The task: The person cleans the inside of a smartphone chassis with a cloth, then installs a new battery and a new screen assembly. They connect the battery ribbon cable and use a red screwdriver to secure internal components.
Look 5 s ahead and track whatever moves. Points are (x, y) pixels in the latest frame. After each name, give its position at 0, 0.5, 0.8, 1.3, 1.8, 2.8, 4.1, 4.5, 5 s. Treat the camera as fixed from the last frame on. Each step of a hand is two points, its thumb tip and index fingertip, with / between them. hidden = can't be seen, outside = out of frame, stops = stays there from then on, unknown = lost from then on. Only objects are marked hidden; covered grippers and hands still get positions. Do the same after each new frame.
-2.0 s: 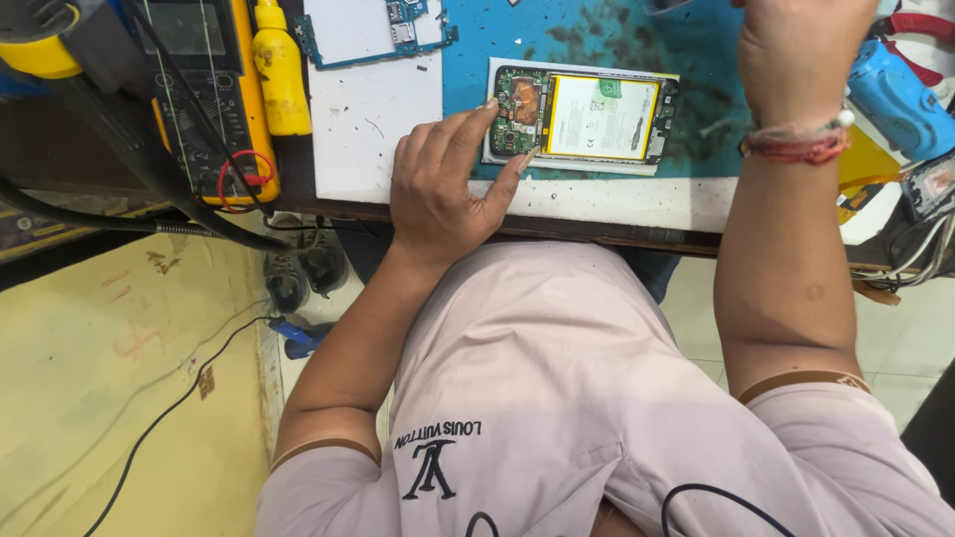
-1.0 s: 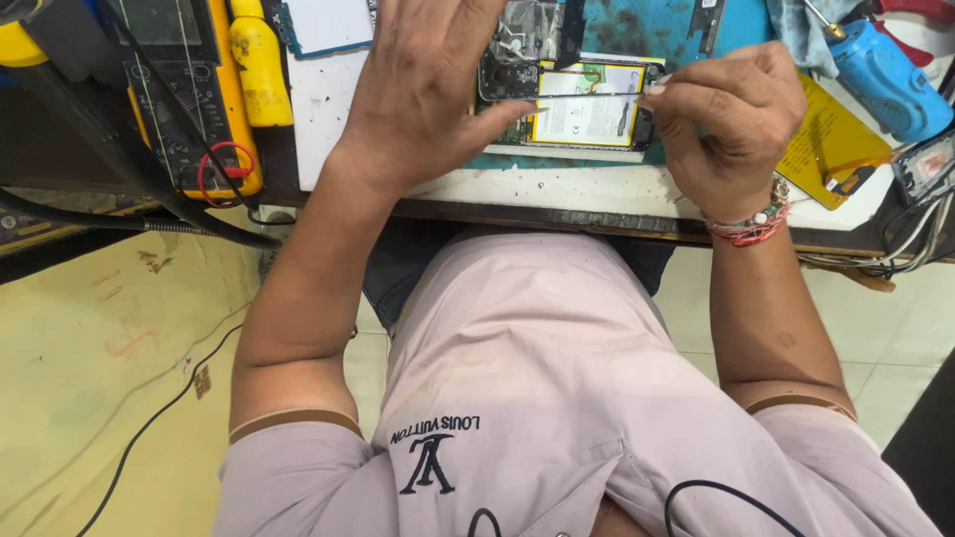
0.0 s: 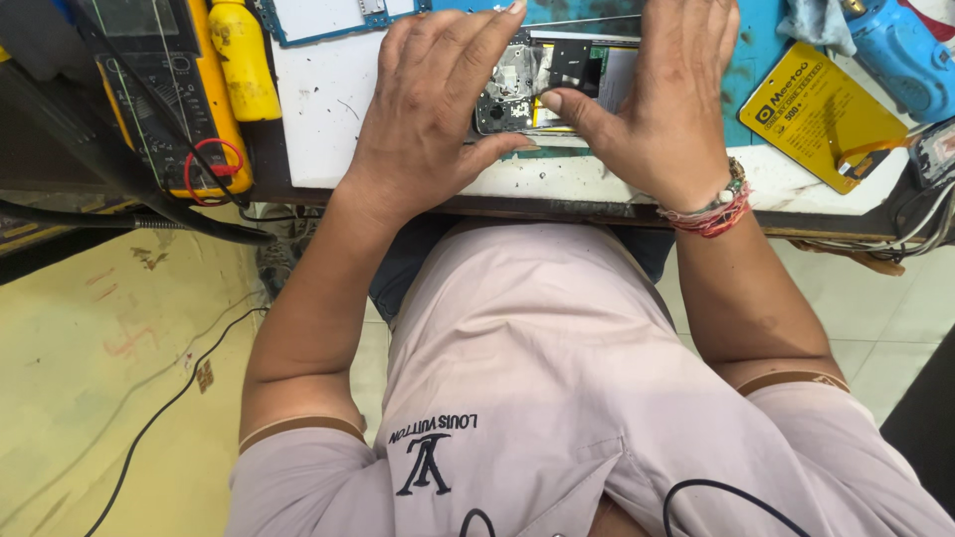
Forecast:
opened smartphone: (575, 92) (579, 95) (584, 95) (581, 95) (579, 93) (578, 91) (584, 111) stops
phone midframe with black shield: (545, 72) (540, 78) (543, 78) (538, 78) (539, 78) (534, 85) (573, 95) stops
left hand: (525, 152)/(508, 16) (510, 152)/(495, 31) (518, 156)/(510, 94) (515, 142)/(509, 125) (508, 134)/(510, 123) (516, 149)/(486, 18) (542, 123)/(556, 95) stops
right hand: (552, 106)/outside (564, 115)/outside (560, 114)/(622, 1) (568, 118)/(621, 5) (558, 110)/(618, 2) (617, 141)/(641, 27) (618, 126)/(631, 103) (618, 114)/(625, 106) (624, 120)/(648, 79)

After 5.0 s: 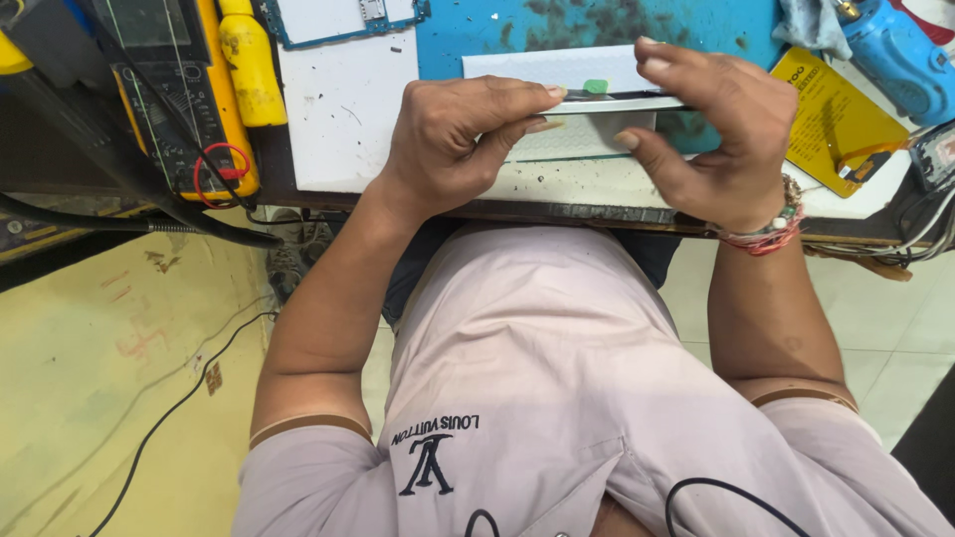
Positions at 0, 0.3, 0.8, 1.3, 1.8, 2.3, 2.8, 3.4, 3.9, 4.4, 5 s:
opened smartphone: (585, 104) (594, 105) (624, 88) (617, 116) (623, 132) (564, 98) (582, 110) (587, 111) (598, 107) (591, 106) (605, 105)
left hand: (540, 119)/(559, 101) (543, 115)/(561, 96) (549, 108)/(561, 80) (596, 158)/(601, 78) (593, 141)/(607, 116) (515, 118)/(514, 87) (537, 130)/(545, 101) (531, 127)/(541, 110) (577, 136)/(574, 68) (572, 123)/(577, 103) (558, 124)/(571, 93)
right hand: (625, 121)/(649, 80) (650, 109)/(658, 100) (669, 119)/(706, 75) (664, 131)/(674, 104) (631, 125)/(648, 93) (610, 123)/(628, 84) (614, 130)/(624, 90) (644, 108)/(656, 76) (635, 120)/(655, 84) (656, 95)/(667, 64) (618, 122)/(621, 96)

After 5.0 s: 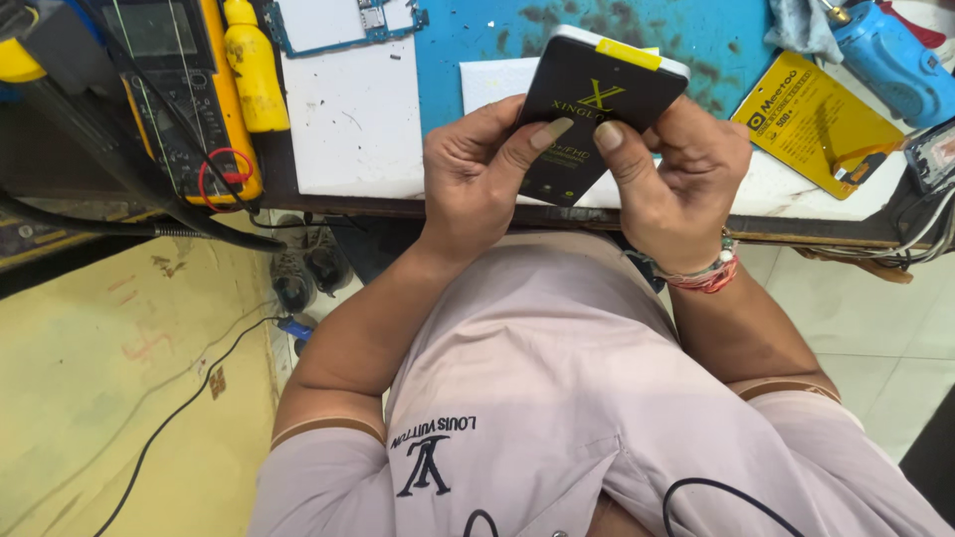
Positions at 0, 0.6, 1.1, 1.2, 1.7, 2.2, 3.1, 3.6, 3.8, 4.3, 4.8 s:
opened smartphone: (589, 113) (524, 93) (501, 123) (501, 121) (502, 121) (498, 122) (470, 109) (477, 103) stops
left hand: (544, 132)/(555, 103) (509, 93)/(529, 99) (398, 74)/(545, 99) (398, 75)/(542, 100) (399, 76)/(545, 101) (396, 78)/(540, 104) (373, 67)/(518, 93) (386, 63)/(529, 93) stops
right hand: (602, 128)/(605, 104) (552, 172)/(544, 160) (536, 203)/(542, 205) (538, 205)/(538, 202) (535, 207)/(529, 188) (534, 216)/(534, 199) (574, 121)/(592, 118) (568, 119)/(587, 116) (568, 116)/(587, 113) (570, 115)/(589, 112) (574, 111)/(591, 107)

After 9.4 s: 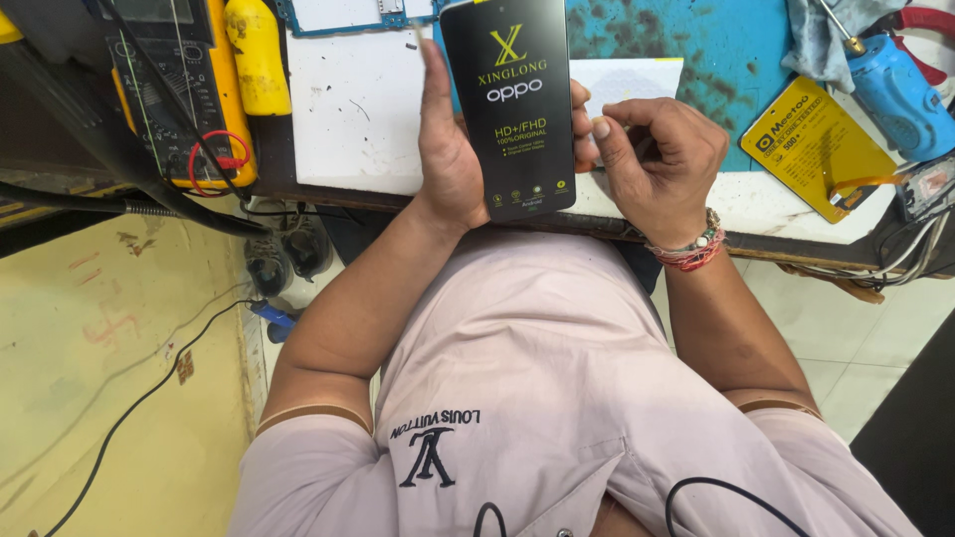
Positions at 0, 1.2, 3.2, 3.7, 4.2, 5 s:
opened smartphone: (513, 107) (569, 95) (575, 99) (575, 98) (574, 102) (598, 119)
phone midframe with black shield: hidden (524, 90) (528, 96) (528, 95) (527, 99) (644, 128)
left hand: (413, 56)/(573, 98) (477, 143)/(417, 40) (523, 163)/(486, 25) (524, 158)/(482, 29) (526, 168)/(490, 35) (728, 41)/(725, 2)
right hand: (599, 117)/(613, 120) (582, 157)/(588, 129) unknown

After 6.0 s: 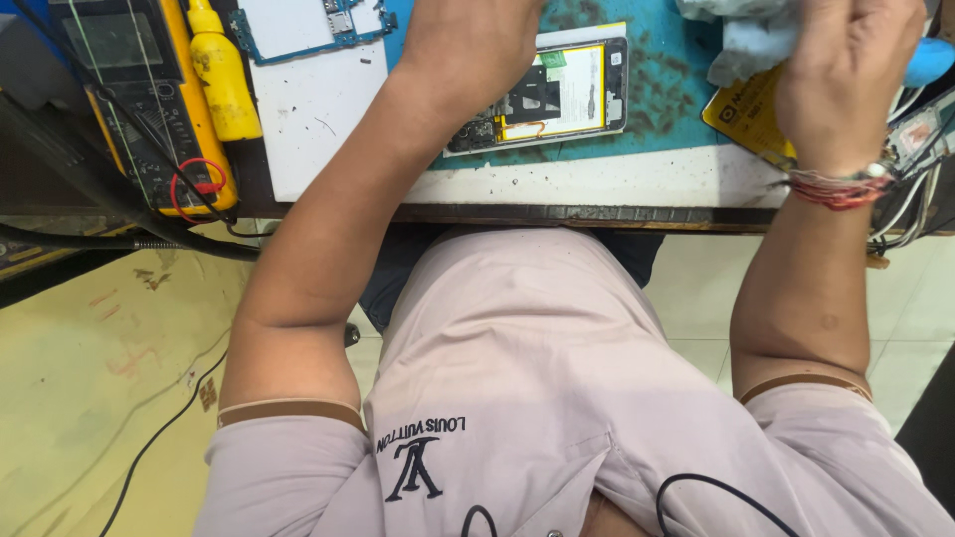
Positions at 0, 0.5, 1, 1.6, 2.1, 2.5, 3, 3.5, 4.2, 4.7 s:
opened smartphone: (555, 92) (574, 82) (532, 78) (532, 82) (531, 83) (530, 84) (530, 83) (539, 85) (514, 74) (522, 60)
phone midframe with black shield: (515, 107) (455, 78) (481, 95) (481, 95) (480, 93) (480, 93) (480, 96) (492, 94) (480, 91) (470, 96)
red screwdriver: hidden hidden (715, 17) (668, 25) (643, 25) (641, 24) (640, 23) (581, 47) (489, 84) (444, 97)
light blue cleaning cloth: (754, 36) (731, 33) (625, 69) stops
right hand: outside/(809, 20) outside (677, 23)/outside (642, 22)/outside (672, 16)/(684, 15) unknown

